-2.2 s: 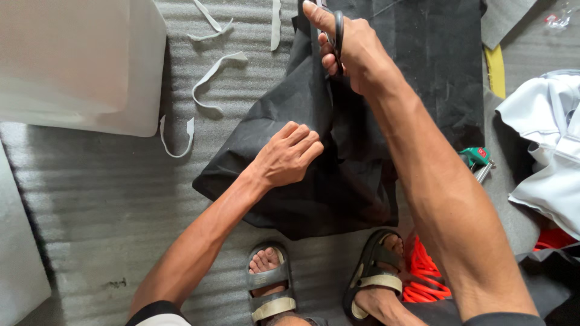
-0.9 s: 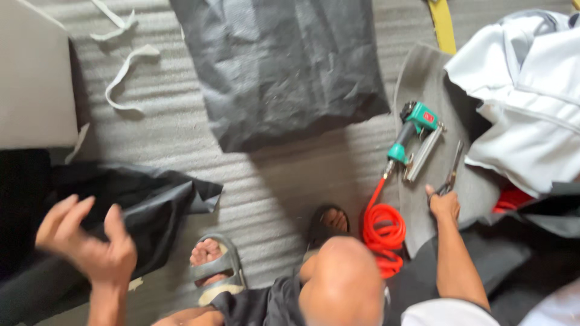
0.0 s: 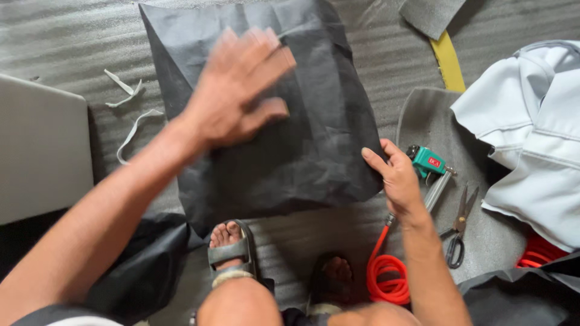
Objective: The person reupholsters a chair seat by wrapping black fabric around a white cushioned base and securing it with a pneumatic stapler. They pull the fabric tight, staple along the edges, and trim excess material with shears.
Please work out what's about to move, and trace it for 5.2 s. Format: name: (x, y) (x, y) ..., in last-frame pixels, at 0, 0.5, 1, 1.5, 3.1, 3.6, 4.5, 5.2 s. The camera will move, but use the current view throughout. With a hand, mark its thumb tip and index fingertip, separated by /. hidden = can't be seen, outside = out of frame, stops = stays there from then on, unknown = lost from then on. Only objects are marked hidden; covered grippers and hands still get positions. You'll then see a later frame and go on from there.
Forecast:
square black fabric sheet: (272, 122) (273, 120) (213, 121) (233, 118) (213, 125) (243, 150) (258, 149) (219, 124)
left hand: (280, 110)/(285, 60) (236, 51)/(232, 47) (186, 91)/(174, 76) (163, 58)/(142, 39) (175, 75)/(166, 70) (193, 181)/(185, 183) (198, 195)/(196, 187) (202, 82)/(195, 60)
right hand: (370, 154)/(368, 146) (373, 50)/(370, 57) (370, 92)/(367, 88) (335, 25)/(341, 28) (341, 83)/(349, 52) (381, 168)/(377, 167) (385, 182)/(379, 176) (324, 60)/(316, 46)

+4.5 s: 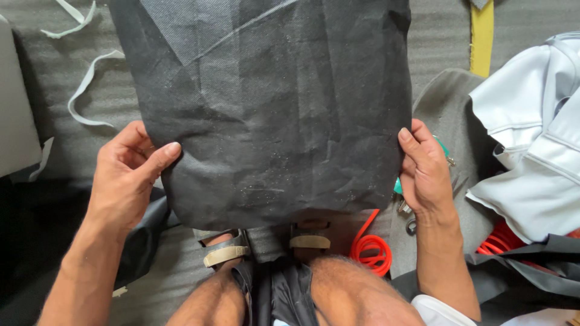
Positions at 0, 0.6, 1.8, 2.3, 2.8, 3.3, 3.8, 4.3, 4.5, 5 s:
square black fabric sheet: (276, 100) (262, 75) (265, 86) (275, 78) (269, 84) (281, 83) (278, 88) (283, 90) (286, 91) (281, 99)
teal pneumatic stapler with orange hose: (403, 188) (403, 188) (403, 188) (403, 188) (403, 188) (403, 188) (403, 188) (441, 146) (445, 146) outside
left hand: (178, 147)/(173, 135) outside outside outside outside outside outside (377, 0)/outside (383, 9)/outside (392, 17)/outside
right hand: (405, 132)/(397, 123) outside outside outside outside outside outside (416, 135)/(458, 136) (418, 147)/(457, 146) outside/(559, 85)

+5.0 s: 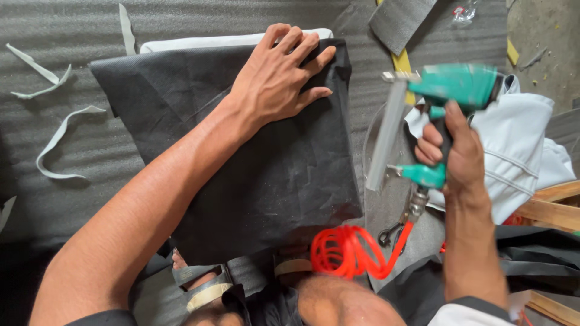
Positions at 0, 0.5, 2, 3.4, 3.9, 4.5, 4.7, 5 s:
square black fabric sheet: (258, 152) (257, 150) (237, 143) (264, 150) (266, 149) (272, 144) stops
white cushioned seat base: (258, 143) (258, 143) (238, 132) (271, 139) (272, 138) (280, 132) (277, 131) (282, 129)
teal pneumatic stapler with orange hose: (435, 113) (345, 72) (21, 164) (325, 93) (290, 86) (263, 86) (245, 88) (209, 92)
left hand: (329, 93)/(330, 44) (331, 88)/(322, 44) (159, 51)/(158, 53) (277, 82)/(274, 38) (284, 87)/(276, 35) (274, 93)/(261, 43) (269, 94)/(255, 46) (261, 97)/(245, 53)
right hand: (448, 107)/(431, 125) (356, 47)/(362, 71) (221, 41)/(242, 73) (385, 49)/(381, 75) (355, 35)/(351, 62) (338, 26)/(342, 57) (327, 27)/(331, 60) (305, 29)/(307, 60)

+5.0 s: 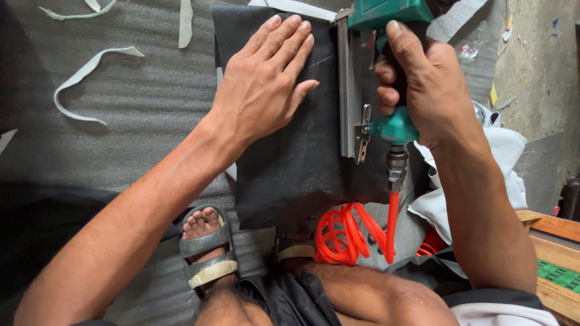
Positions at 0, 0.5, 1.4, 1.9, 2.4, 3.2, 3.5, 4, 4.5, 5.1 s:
square black fabric sheet: (308, 127) (303, 127) (263, 169) stops
white cushioned seat base: (308, 118) (304, 118) (214, 152) stops
teal pneumatic stapler with orange hose: (381, 63) (367, 61) (488, 264) (424, 290) (344, 284) (306, 268) (306, 268) (318, 270) (329, 269) (386, 324)
white stitched upholstery covers: (489, 172) (489, 172) (489, 172) (489, 172) (425, 168) (405, 123) stops
left hand: (315, 82)/(307, 35) (301, 85)/(291, 45) (412, 251)/(422, 215) (337, 254)/(340, 244) (392, 156)/(400, 150) (414, 191)/(416, 191) (415, 188)/(415, 188) (395, 185)/(392, 183) (415, 180)/(412, 178) (421, 270)/(411, 274)
right hand: (396, 23)/(382, 53) (394, 21)/(384, 52) (458, 257)/(439, 236) (407, 277)/(400, 278) (343, 280)/(336, 290) (315, 271)/(305, 274) (314, 269)/(305, 273) (326, 269)/(315, 275) (333, 270)/(325, 272) (392, 324)/(374, 309)

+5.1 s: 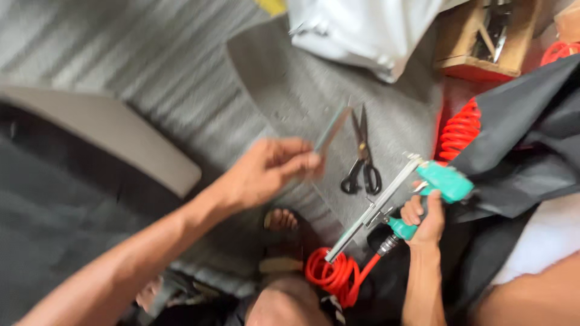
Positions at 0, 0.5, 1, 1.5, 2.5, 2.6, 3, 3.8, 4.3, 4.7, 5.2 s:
square black fabric sheet: (63, 208) (63, 208) (63, 208) (97, 234) (8, 288) (11, 284) (56, 267) (125, 241) (105, 260) (99, 227) (113, 251)
white cushioned seat base: (100, 154) (100, 154) (100, 154) (91, 225) (24, 270) (27, 269) (57, 265) (111, 259) (100, 283) (96, 241) (103, 268)
teal pneumatic stapler with orange hose: (417, 199) (409, 290) (383, 204) (101, 158) outside outside (158, 51) (227, 178) stops
strip of staples: (332, 132) (362, 315) hidden hidden hidden hidden hidden hidden hidden hidden hidden
left hand: (314, 160)/(318, 168) outside/(324, 304) (310, 255)/(315, 218) outside outside outside unknown
right hand: (440, 190)/(415, 183) (424, 218)/(374, 195) (404, 122)/(373, 121) outside/(75, 152) outside outside (93, 59)/(140, 79) (212, 180)/(201, 172) (76, 208)/(73, 191) (66, 201)/(65, 184) (28, 236)/outside

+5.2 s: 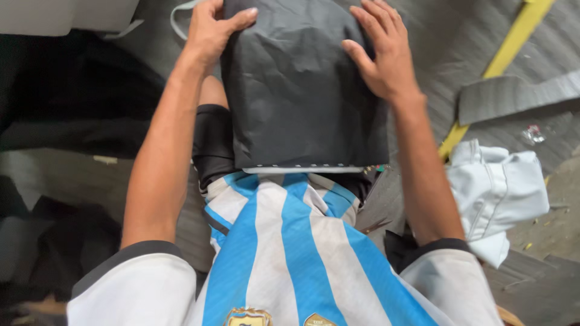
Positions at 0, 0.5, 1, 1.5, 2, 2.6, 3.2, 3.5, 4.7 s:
square black fabric sheet: (304, 86) (301, 86) (306, 91) (308, 100) (308, 99) (311, 96) (310, 100) (314, 105) (314, 118)
white cushioned seat base: (304, 91) (296, 81) (302, 74) (307, 73) (307, 73) (307, 73) (307, 73) (307, 73) (313, 85)
left hand: (255, 17)/(249, 13) (271, 49)/(258, 13) (278, 64)/(273, 44) (254, 55)/(251, 52) (266, 69)/(254, 56) (272, 87)/(264, 39) (265, 69)/(242, 57) (253, 59)/(242, 58) (377, 66)/(366, 63)
right hand: (349, 39)/(362, 5) (341, 53)/(349, 25) (342, 55)/(344, 50) (365, 70)/(377, 55) (358, 70)/(371, 53) (355, 71)/(371, 56) (354, 56)/(367, 56) (357, 57)/(373, 58) (383, 77)/(394, 61)

